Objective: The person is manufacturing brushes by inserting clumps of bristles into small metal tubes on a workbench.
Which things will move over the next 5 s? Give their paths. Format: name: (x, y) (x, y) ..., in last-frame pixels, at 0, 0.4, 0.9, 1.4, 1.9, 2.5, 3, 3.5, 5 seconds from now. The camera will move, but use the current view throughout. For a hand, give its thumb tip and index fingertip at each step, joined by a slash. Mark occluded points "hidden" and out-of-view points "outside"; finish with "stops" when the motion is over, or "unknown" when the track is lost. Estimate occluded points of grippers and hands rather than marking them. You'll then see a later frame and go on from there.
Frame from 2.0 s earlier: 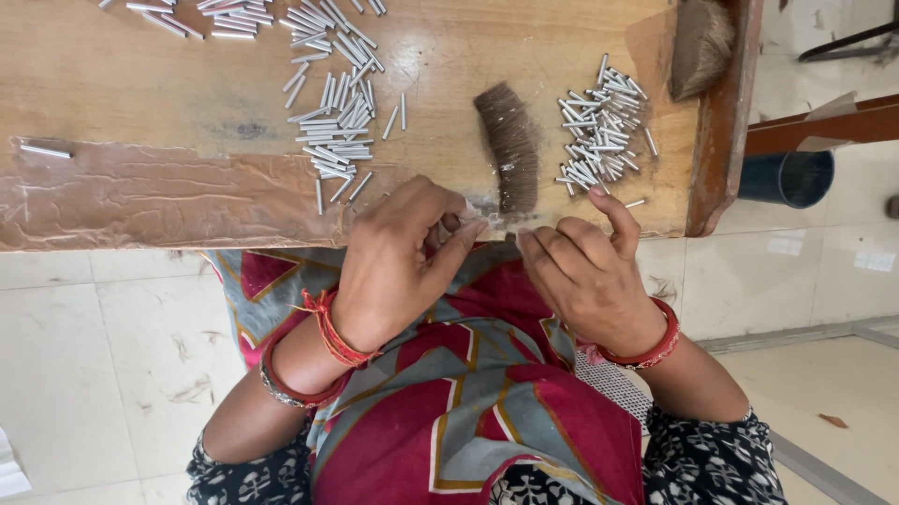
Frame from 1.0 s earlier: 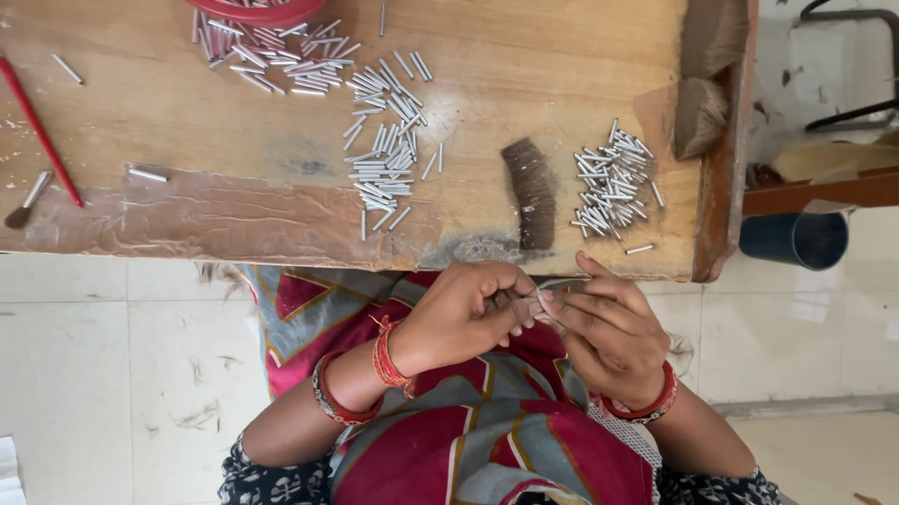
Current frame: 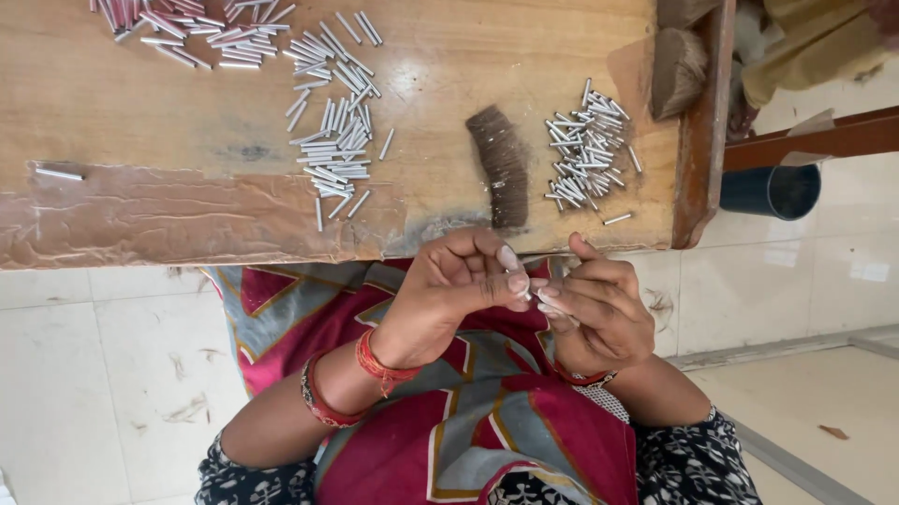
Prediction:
small clump of brown bristles: (535, 289) (536, 298) (528, 271) (525, 266) (523, 279) hidden hidden hidden hidden
small clump of brown bristles: hidden hidden hidden hidden hidden hidden hidden (522, 247) (517, 275)
left hand: (510, 281)/(509, 256) (513, 284)/(508, 275) (504, 268)/(496, 255) (503, 277)/(496, 263) (509, 285)/(502, 276) (510, 221)/(506, 174) (507, 219)/(514, 152) (509, 224)/(533, 134) (499, 284)/(504, 282)
right hand: (549, 299)/(547, 286) (538, 305)/(541, 288) (537, 282)/(535, 265) (532, 301)/(539, 256) (538, 301)/(532, 274) (582, 227)/(588, 205) (564, 261)/(524, 247) (533, 254)/(530, 248) (524, 293)/(527, 275)

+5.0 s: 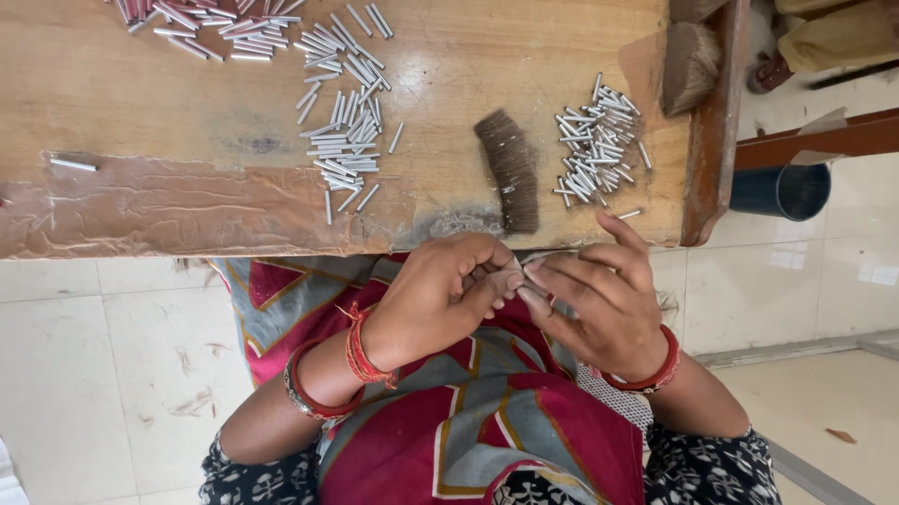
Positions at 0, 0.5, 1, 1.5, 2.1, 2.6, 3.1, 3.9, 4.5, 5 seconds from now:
small silver metal tube: (396, 137) (396, 137) (458, 213) (522, 290) (527, 288) (523, 277) (528, 284) (529, 270) hidden hidden
small clump of brown bristles: (521, 271) (521, 270) (524, 265) (533, 287) (533, 282) (522, 269) (523, 269) hidden hidden hidden
left hand: (503, 279)/(508, 278) (500, 287)/(515, 279) (420, 168)/(415, 154) (507, 271)/(504, 259) (507, 274)/(505, 264) (502, 269)/(498, 255) (509, 278)/(500, 264) (518, 270)/(507, 265) (505, 204)/(513, 144) (509, 220)/(533, 129)
right hand: (527, 289)/(531, 271) (544, 288)/(535, 274) (542, 278)/(539, 264) (537, 297)/(542, 283) (532, 286)/(535, 276) (535, 283)/(532, 262) (538, 292)/(534, 265) (542, 282)/(535, 263) (558, 255)/(527, 245) (532, 249)/(532, 243)

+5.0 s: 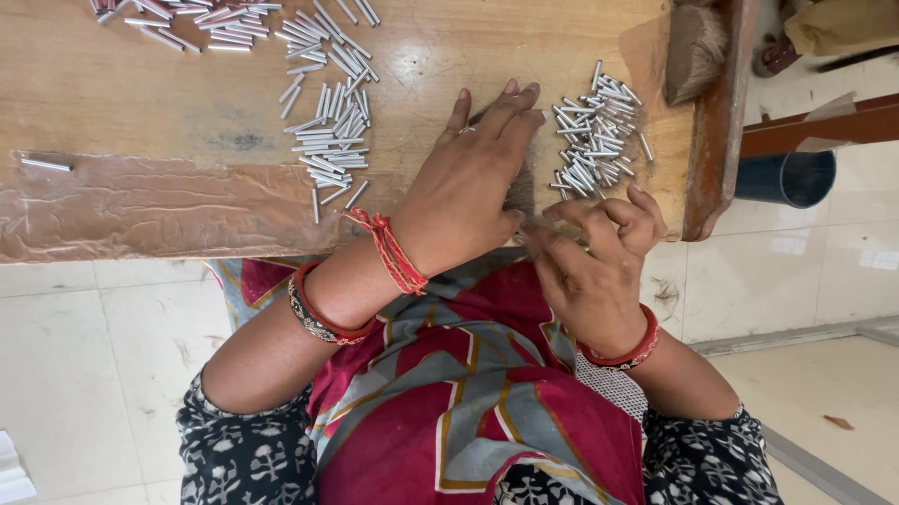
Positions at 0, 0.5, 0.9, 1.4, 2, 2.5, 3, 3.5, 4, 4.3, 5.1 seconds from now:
small silver metal tube: (357, 195) (357, 195) (357, 195) (357, 195) (357, 195) (437, 236) (517, 278) (524, 286) (514, 267) (520, 274) (523, 280)
small clump of brown bristles: hidden (517, 238) (507, 236) (514, 268) (509, 270) (514, 259) (528, 278) (531, 283) (517, 260) (513, 256) (517, 265)
left hand: (508, 210)/(533, 114) (511, 202)/(530, 106) (489, 214)/(473, 160) (498, 278)/(498, 270) (500, 284)/(508, 280) (354, 201)/(344, 193) (499, 263)/(498, 244) (506, 272)/(502, 262) (492, 259)/(486, 247) (497, 266)/(491, 255) (499, 273)/(491, 262)
right hand: (532, 240)/(532, 234) (531, 248)/(532, 239) (530, 253)/(519, 236) (529, 279)/(524, 272) (544, 290)/(520, 267) (537, 271)/(527, 256) (545, 291)/(542, 275) (535, 294)/(540, 275) (528, 270)/(523, 255) (531, 278)/(524, 253) (526, 293)/(529, 259)

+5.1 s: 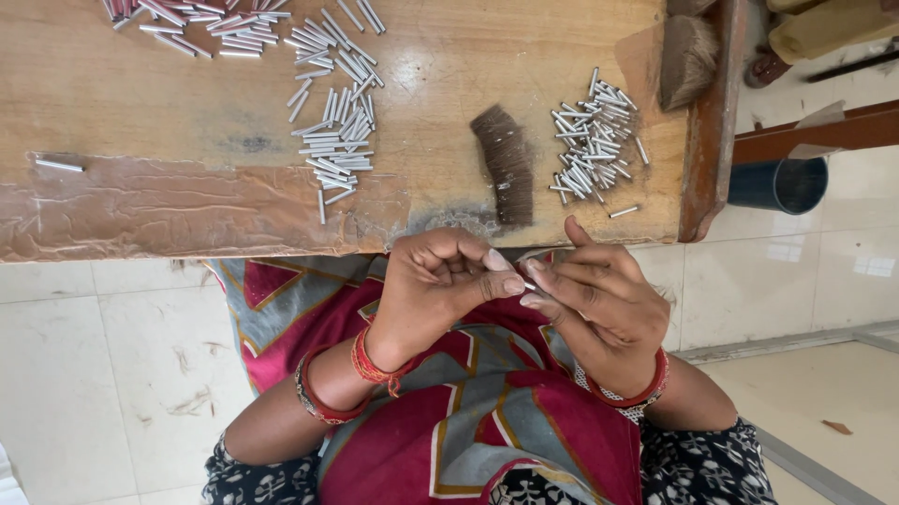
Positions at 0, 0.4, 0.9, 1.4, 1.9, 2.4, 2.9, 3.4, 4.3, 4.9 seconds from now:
small silver metal tube: (530, 286) (523, 288) (523, 289) (521, 288) (550, 156) stops
small silver metal tube: (339, 196) (339, 196) (339, 196) (339, 196) (339, 196) (339, 196) (339, 196) (339, 196) (339, 196) (433, 246)
small clump of brown bristles: hidden hidden hidden hidden hidden hidden (521, 246) (510, 241) (517, 274) (516, 267)
left hand: (506, 279)/(498, 269) (508, 284)/(500, 271) (507, 280)/(504, 277) (508, 285)/(503, 281) (504, 196)/(522, 145) (512, 221)/(535, 132) (518, 215)/(535, 127) (487, 231)/(479, 189) (510, 286)/(509, 286) (321, 207)/(313, 203)
right hand: (533, 299)/(536, 266) (538, 295)/(529, 270) (547, 299)/(529, 272) (536, 295)/(524, 279) (568, 260)/(528, 239) (536, 256)/(532, 243) (533, 254)/(536, 253) (534, 258)/(523, 240) (533, 294)/(525, 271) (539, 281)/(533, 268)

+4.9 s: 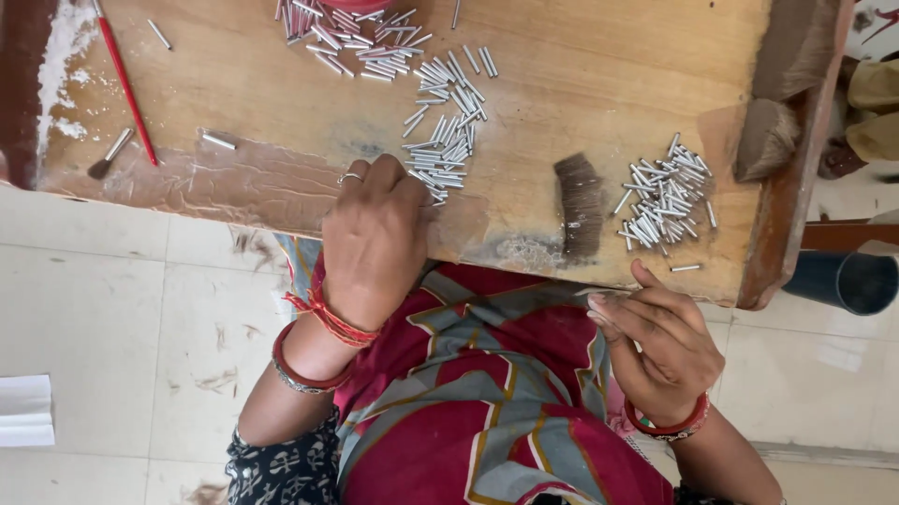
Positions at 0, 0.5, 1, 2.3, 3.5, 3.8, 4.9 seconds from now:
small silver metal tube: (514, 259) (584, 312) (595, 326) (592, 310) hidden hidden hidden
small clump of brown bristles: (582, 293) (596, 307) (598, 323) (591, 299) hidden hidden hidden
left hand: (419, 208)/(414, 204) (575, 301)/(584, 281) (581, 309)/(577, 297) (574, 304)/(570, 287) (576, 242)/(601, 201) (580, 251)/(613, 177) (552, 253)/(548, 221)
right hand: (601, 311)/(600, 296) (608, 326)/(614, 315) (598, 335)/(607, 321) (603, 326)/(606, 297) (626, 291)/(594, 270) (597, 287)/(596, 275) (595, 291)/(586, 273)

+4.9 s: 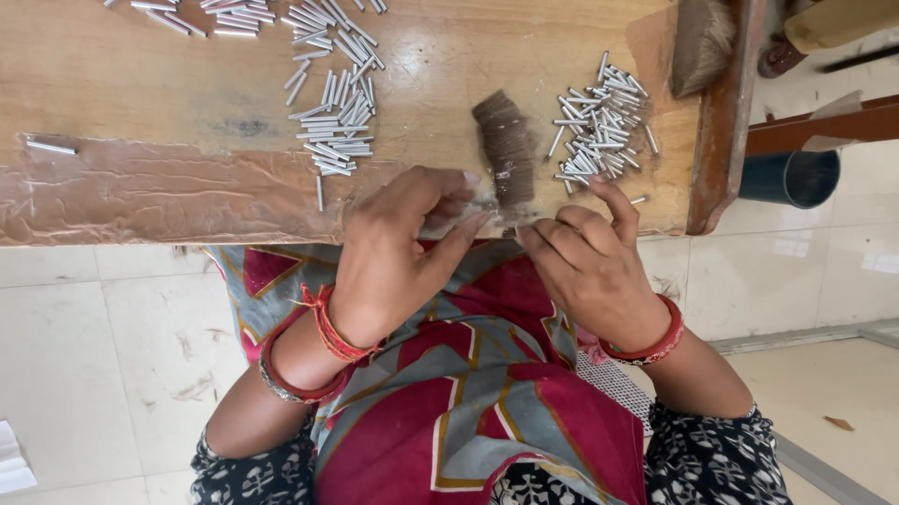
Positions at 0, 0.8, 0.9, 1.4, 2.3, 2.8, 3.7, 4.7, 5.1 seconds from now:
small clump of brown bristles: (510, 231) (518, 265) (518, 268) (520, 258) (541, 285) (531, 281) (523, 266) hidden hidden
left hand: (473, 221)/(462, 187) (515, 276)/(510, 281) (503, 279)/(512, 279) (340, 196)/(340, 192) (512, 273)/(508, 263) (508, 274)/(501, 263) (505, 273)/(496, 257) (507, 279)/(497, 274) (498, 185)/(502, 129)
right hand: (536, 249)/(522, 233) (527, 287)/(525, 257) (537, 284)/(524, 262) (546, 270)/(537, 258) (545, 294)/(546, 279) (532, 285)/(535, 274) (541, 290)/(533, 262) (536, 290)/(527, 271) (588, 235)/(557, 217)

